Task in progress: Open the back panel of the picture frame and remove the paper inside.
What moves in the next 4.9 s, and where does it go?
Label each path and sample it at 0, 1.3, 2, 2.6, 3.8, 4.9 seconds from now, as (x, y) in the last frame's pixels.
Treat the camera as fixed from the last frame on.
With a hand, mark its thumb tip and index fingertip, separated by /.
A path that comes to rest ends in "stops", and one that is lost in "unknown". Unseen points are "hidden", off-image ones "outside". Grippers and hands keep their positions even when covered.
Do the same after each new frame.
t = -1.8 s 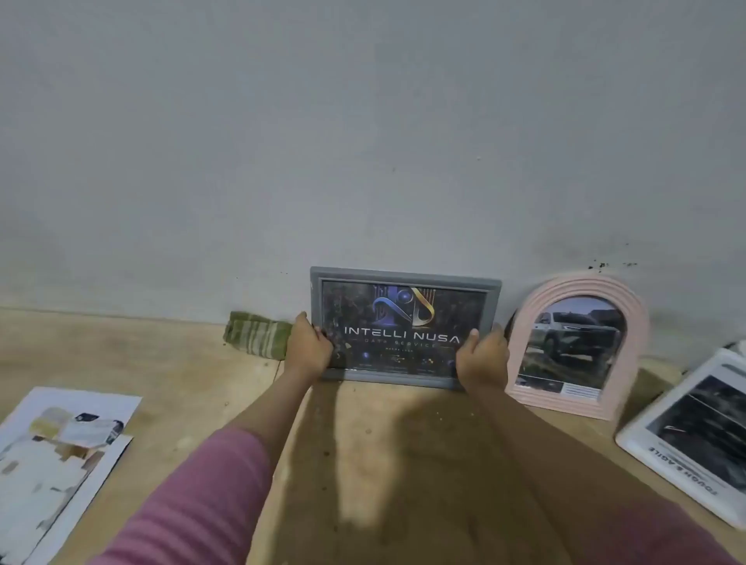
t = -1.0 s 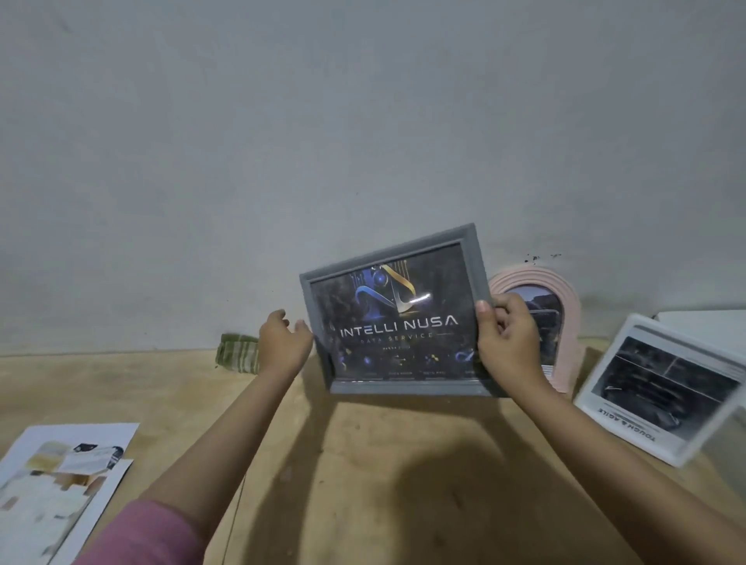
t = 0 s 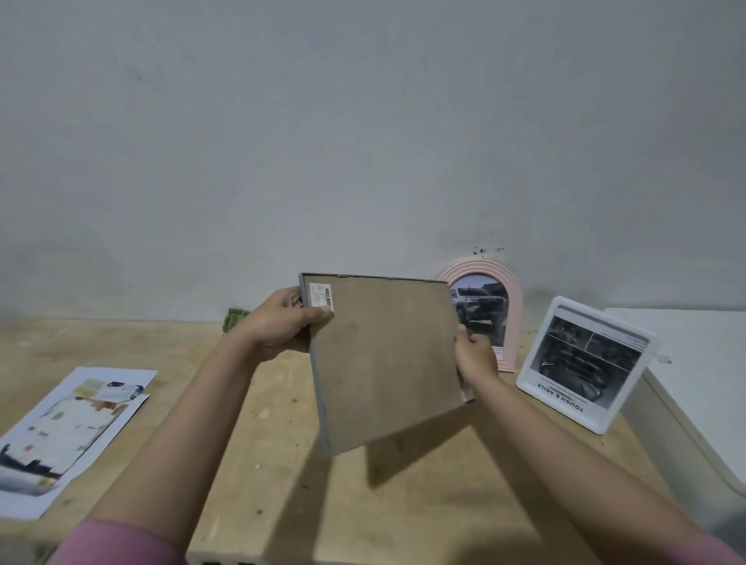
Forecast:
gray rectangular picture frame: (385, 355) (391, 449) (387, 449) (389, 445) stops
brown back panel: (387, 355) (391, 448) (386, 449) (388, 442) stops
left hand: (331, 311)/(338, 300) (317, 458)/(317, 444) (342, 510)/(306, 430) (341, 510)/(308, 431) (342, 508)/(314, 436) (344, 506)/(313, 437)
right hand: (460, 325)/(457, 343) (472, 454)/(469, 461) (490, 515)/(481, 472) (471, 465)/(463, 453) (470, 466)/(472, 467) (443, 479)/(463, 489)

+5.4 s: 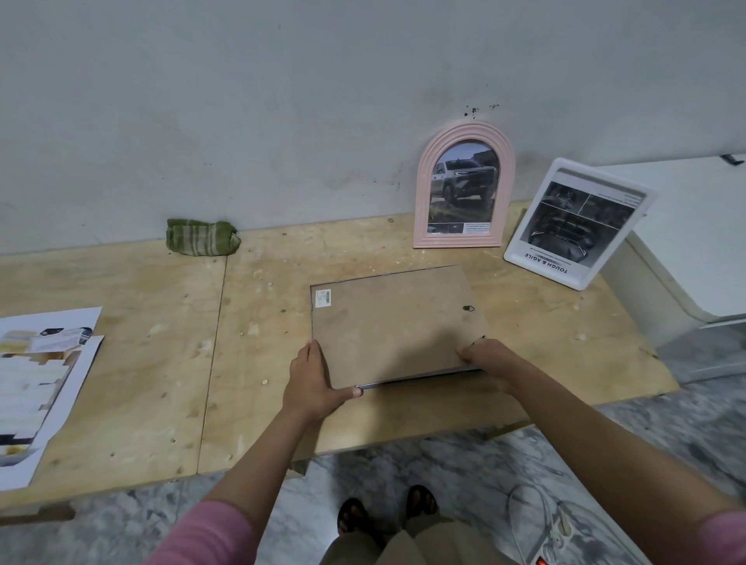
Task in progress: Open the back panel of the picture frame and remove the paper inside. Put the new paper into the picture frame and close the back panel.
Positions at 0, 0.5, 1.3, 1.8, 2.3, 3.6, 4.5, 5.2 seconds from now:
gray rectangular picture frame: (394, 330) (396, 328) (383, 329) (384, 329) (374, 339) stops
brown back panel: (395, 326) (399, 325) (401, 324) (399, 317) (398, 313) (569, 353) stops
Intelli Nusa print with white back: hidden hidden (313, 315) (313, 315) (313, 315) (313, 315) (375, 341) (386, 347)
left hand: (364, 389)/(320, 341) (361, 378)/(323, 345) (344, 383)/(304, 372) (334, 353)/(313, 356) (331, 346)/(315, 352) (525, 398)/(508, 384) (359, 330)/(315, 319) (347, 335)/(300, 313)
right hand: (458, 348)/(462, 353) (460, 351)/(462, 351) (465, 361)/(478, 356) (458, 357)/(456, 344) (483, 335)/(497, 325) (639, 376)/(652, 362) (431, 290)/(449, 280) (421, 293)/(443, 277)

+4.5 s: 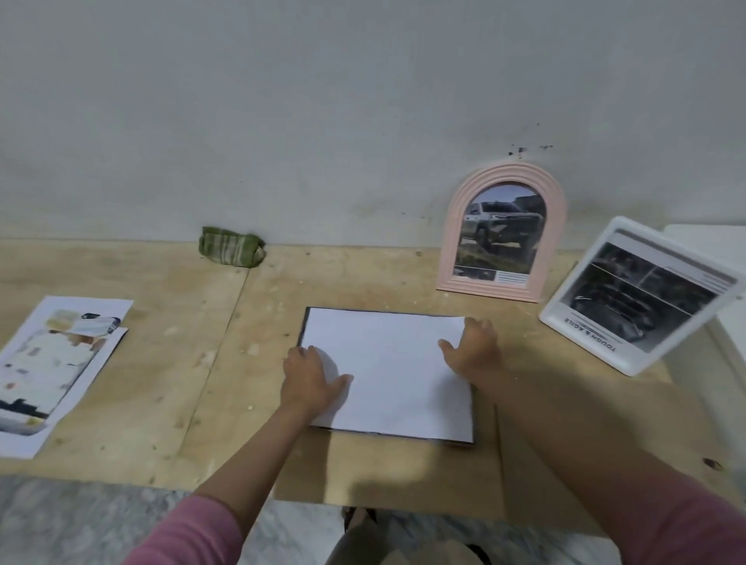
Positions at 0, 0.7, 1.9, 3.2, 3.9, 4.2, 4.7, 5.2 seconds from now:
Intelli Nusa print with white back: (388, 373) (396, 381) (385, 364) (164, 384) (142, 378) stops
white paper sheet: (49, 368) (49, 368) (49, 368) (49, 368) (49, 368) (60, 373) (64, 371) (9, 342)
left hand: (350, 372)/(311, 350) (341, 373)/(300, 340) (309, 344)/(298, 347) (80, 464)/(71, 467) outside outside outside outside
right hand: (440, 341)/(464, 333) (430, 341)/(458, 327) (436, 321)/(456, 311) (200, 307)/(192, 298) (135, 297)/(130, 292) (78, 302)/(52, 292) (69, 296)/(44, 300) (52, 259)/(40, 264)

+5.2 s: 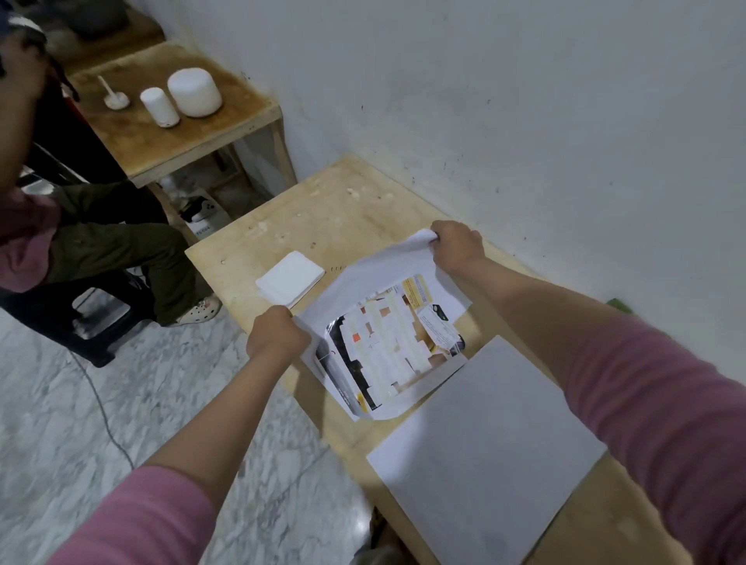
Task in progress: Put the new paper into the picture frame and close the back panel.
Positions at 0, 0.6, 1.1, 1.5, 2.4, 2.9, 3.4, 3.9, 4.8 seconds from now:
white paper sheet: (379, 312) (442, 268) outside outside outside outside outside outside outside
left hand: (288, 338)/(288, 333) (325, 236)/(324, 255) (598, 511)/(607, 517) outside outside outside outside outside outside
right hand: (447, 243)/(439, 245) (588, 207)/(576, 200) outside outside outside outside outside outside unknown

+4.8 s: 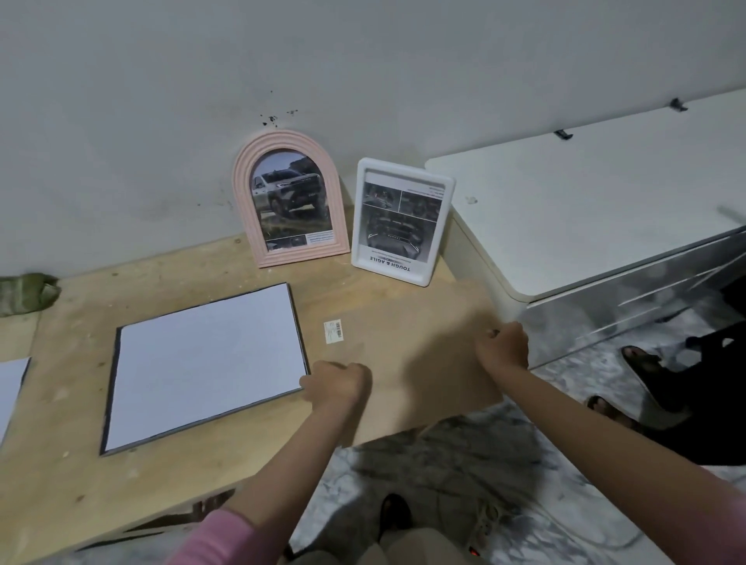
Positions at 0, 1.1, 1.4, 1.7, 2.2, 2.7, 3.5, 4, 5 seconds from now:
brown back panel: (414, 361) (204, 358) (201, 363) (197, 362) (190, 364) (190, 361) (192, 360) stops
white paper sheet: (205, 365) (205, 365) (205, 365) (224, 367) (256, 370) (290, 374) (287, 375) (288, 374) (274, 373)
left hand: (347, 366)/(339, 372) (139, 383)/(127, 384) (135, 387)/(129, 384) (126, 388)/(126, 385) (131, 390)/(114, 399) (151, 438)/(104, 381) (150, 430)/(104, 383) (145, 426)/(109, 383) (135, 398)/(105, 387)
right hand: (489, 333)/(496, 335) (281, 335)/(294, 327) (278, 344)/(296, 336) (267, 357)/(286, 340) (254, 370)/(280, 342) (268, 380)/(288, 341) (288, 383)/(292, 342) (277, 334)/(286, 322) (271, 325)/(287, 307)

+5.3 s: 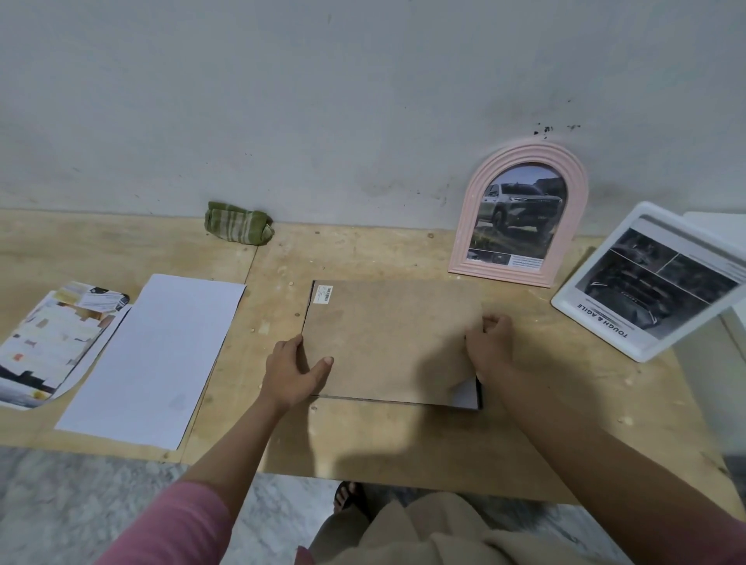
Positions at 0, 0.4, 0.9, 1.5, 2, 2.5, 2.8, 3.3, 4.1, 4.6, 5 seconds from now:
left hand: (332, 358)/(301, 338) (317, 354)/(304, 365) (320, 361)/(301, 345) (341, 339)/(316, 301) (317, 299)/(313, 299) (326, 312)/(319, 288) (329, 313)/(324, 294) (318, 287)/(319, 291) (359, 318)/(346, 285) (366, 334)/(355, 289) (349, 291)/(339, 288)
right hand: (473, 329)/(483, 318) (466, 322)/(477, 313) (456, 342)/(470, 323) (438, 328)/(469, 300) (454, 315)/(470, 302) (462, 314)/(474, 302) (436, 332)/(467, 302) (470, 320)/(480, 318) (436, 326)/(457, 297) (423, 326)/(440, 303) (426, 321)/(449, 307)

